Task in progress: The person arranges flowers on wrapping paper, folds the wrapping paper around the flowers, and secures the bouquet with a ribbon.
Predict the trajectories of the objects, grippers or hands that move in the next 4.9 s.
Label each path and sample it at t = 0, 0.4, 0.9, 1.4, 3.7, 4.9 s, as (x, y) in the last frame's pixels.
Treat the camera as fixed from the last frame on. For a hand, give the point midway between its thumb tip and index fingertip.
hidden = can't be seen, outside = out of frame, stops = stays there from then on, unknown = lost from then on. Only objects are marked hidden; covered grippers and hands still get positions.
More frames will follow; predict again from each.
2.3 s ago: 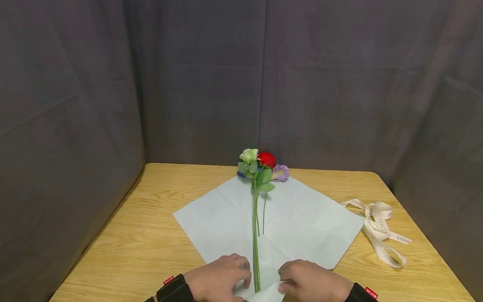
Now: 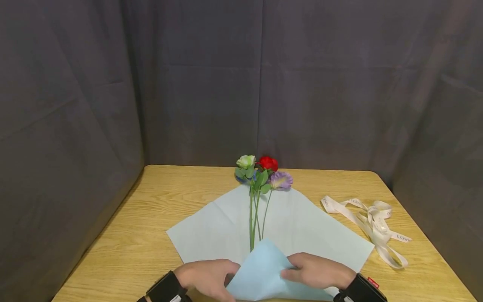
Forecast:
light blue wrapping paper: (268, 245) (267, 246) (268, 248) (267, 250) (267, 249) (269, 235)
left hand: (243, 287) (234, 272) (231, 267) (229, 264) outside (248, 286)
right hand: (284, 267) (286, 274) (285, 265) (287, 265) (263, 294) (268, 273)

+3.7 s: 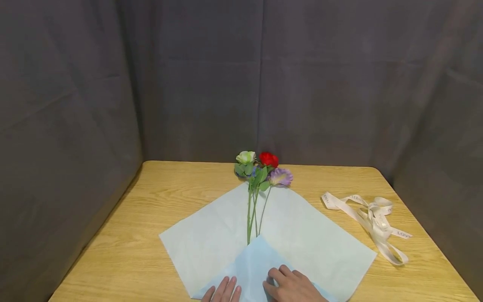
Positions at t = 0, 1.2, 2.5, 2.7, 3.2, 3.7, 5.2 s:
light blue wrapping paper: (266, 246) (269, 232) stops
left hand: (245, 299) (247, 283) (258, 276) (258, 274) (257, 278) (254, 278) (250, 276)
right hand: (262, 291) (267, 270) (266, 268) (265, 269) (258, 280) (272, 281) (253, 277)

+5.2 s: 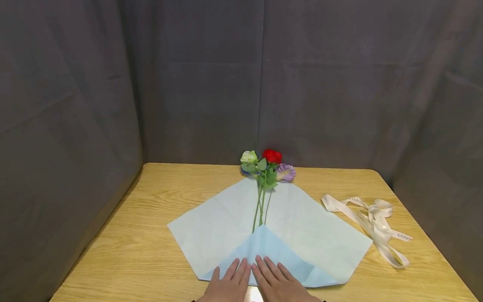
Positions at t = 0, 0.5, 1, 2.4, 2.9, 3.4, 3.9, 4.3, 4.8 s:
light blue wrapping paper: (269, 235) (270, 235) (271, 234) (292, 234) stops
left hand: (251, 277) (230, 276) (215, 252) (271, 253) (260, 262) (259, 263) (258, 260) (259, 260) (254, 253)

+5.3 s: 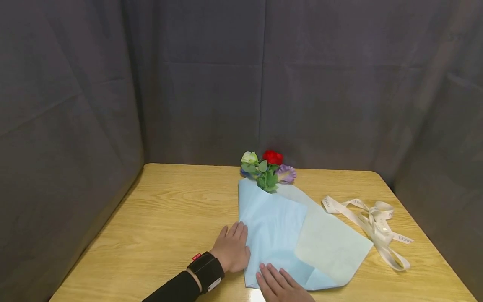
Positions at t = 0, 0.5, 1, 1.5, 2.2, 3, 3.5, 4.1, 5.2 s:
left hand: (248, 231) (246, 212) (242, 197) (237, 190) (255, 217) (259, 238) (259, 241) (262, 253) (262, 254)
right hand: (257, 285) (258, 285) (257, 283) (258, 283) (257, 285) (261, 283) (260, 284) (263, 286) (295, 291)

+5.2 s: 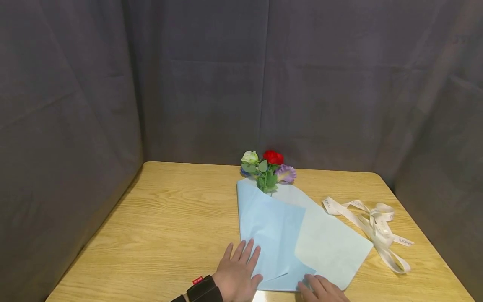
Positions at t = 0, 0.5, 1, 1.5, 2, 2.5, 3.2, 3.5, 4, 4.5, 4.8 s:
light blue wrapping paper: (289, 237) (289, 235) (283, 230) (263, 228) (252, 226) (251, 228) (250, 228) (251, 229) stops
right hand: (294, 292) (295, 295) (284, 248) (264, 245) (250, 252) (248, 258) (248, 265) (255, 266) (257, 274) (265, 271) (266, 269)

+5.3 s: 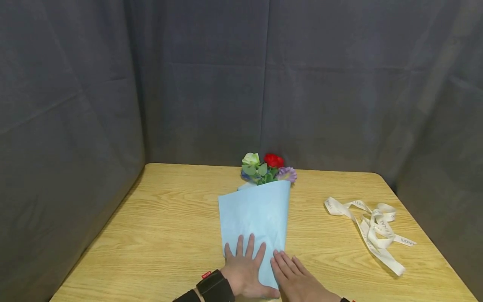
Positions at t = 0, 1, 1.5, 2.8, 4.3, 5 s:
right hand: (270, 274) (276, 257) (277, 237) (285, 200) (274, 245) (271, 257)

